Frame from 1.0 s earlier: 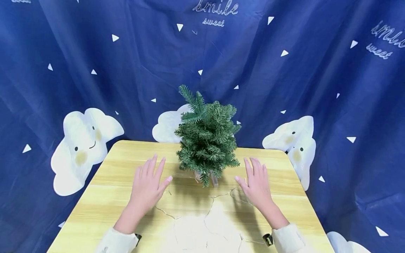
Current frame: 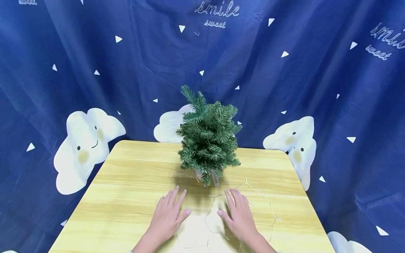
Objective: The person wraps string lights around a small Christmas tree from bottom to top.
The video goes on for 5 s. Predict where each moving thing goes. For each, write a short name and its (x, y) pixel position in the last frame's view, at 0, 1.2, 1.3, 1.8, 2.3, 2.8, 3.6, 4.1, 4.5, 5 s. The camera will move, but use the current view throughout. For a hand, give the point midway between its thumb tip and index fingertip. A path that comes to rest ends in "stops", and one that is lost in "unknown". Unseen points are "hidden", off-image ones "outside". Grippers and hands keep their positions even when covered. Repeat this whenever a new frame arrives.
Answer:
white wire string lights: (215, 197) (215, 197) (215, 197) (216, 200) (215, 199) (215, 199) (215, 198) (216, 198) (218, 197) (225, 202)
left hand: (186, 202) (195, 233) (194, 234) (193, 238) (196, 244) (192, 234) (188, 215) (185, 212) (194, 208) (221, 205)
right hand: (221, 202) (206, 233) (206, 235) (204, 247) (209, 239) (219, 221) (229, 209) (239, 199) (242, 196) (228, 207)

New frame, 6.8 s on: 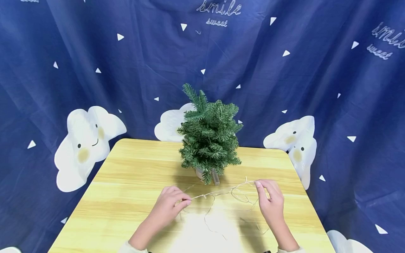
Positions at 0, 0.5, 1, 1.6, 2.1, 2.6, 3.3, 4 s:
white wire string lights: (228, 191) (231, 183) (232, 174) (240, 167) (243, 166) (244, 166) (242, 168) (240, 164)
left hand: (189, 203) (172, 189) (164, 178) (173, 164) (182, 162) (184, 162) (186, 157) (229, 142)
right hand: (256, 184) (268, 179) (277, 175) (289, 172) (300, 172) (304, 170) (297, 161) (271, 147)

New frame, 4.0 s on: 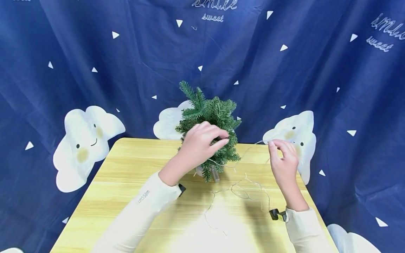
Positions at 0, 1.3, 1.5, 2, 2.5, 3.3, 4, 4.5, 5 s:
white wire string lights: (239, 162) (242, 160) (242, 159) (242, 157) (240, 152) (237, 145) (240, 150) (240, 144) (238, 141)
left hand: (227, 140) (257, 143) (256, 139) (257, 127) (256, 113) (255, 101) (258, 100) (266, 99) (256, 91)
right hand: (270, 143) (261, 147) (262, 147) (265, 144) (269, 144) (279, 138) (276, 110) (268, 99) (263, 109)

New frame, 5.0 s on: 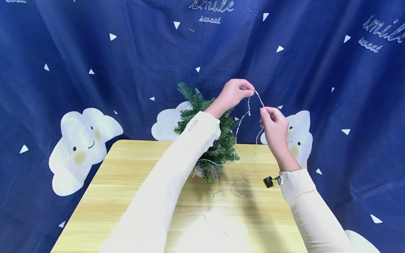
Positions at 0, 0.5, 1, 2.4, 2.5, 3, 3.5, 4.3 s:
left hand: (253, 91) (247, 84) (251, 94) (248, 89) (249, 89) (248, 86) (234, 71) (221, 68)
right hand: (260, 109) (258, 118) (265, 112) (249, 90) (250, 90) (250, 90) (249, 99) (237, 117)

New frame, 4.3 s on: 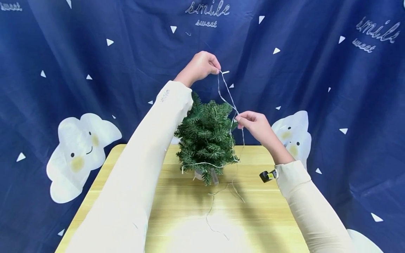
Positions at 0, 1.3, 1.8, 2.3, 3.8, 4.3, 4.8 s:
left hand: (218, 71) (211, 71) (208, 71) (206, 77) (219, 80) stops
right hand: (235, 119) (247, 112) (244, 103) (242, 86) (230, 96) (233, 108) (235, 105)

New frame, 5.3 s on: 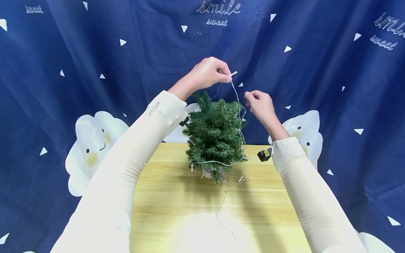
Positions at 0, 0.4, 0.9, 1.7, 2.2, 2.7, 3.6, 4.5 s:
white wire string lights: (242, 134) (242, 133) (243, 132) (242, 131) (242, 130) (230, 120) (224, 144) (228, 150)
left hand: (229, 79) (224, 76) (208, 68) (198, 68) (188, 65) (175, 76) (169, 115) (181, 141)
right hand: (244, 95) (233, 101) (239, 108) (245, 108) (242, 110) (230, 122) (230, 151) (246, 159)

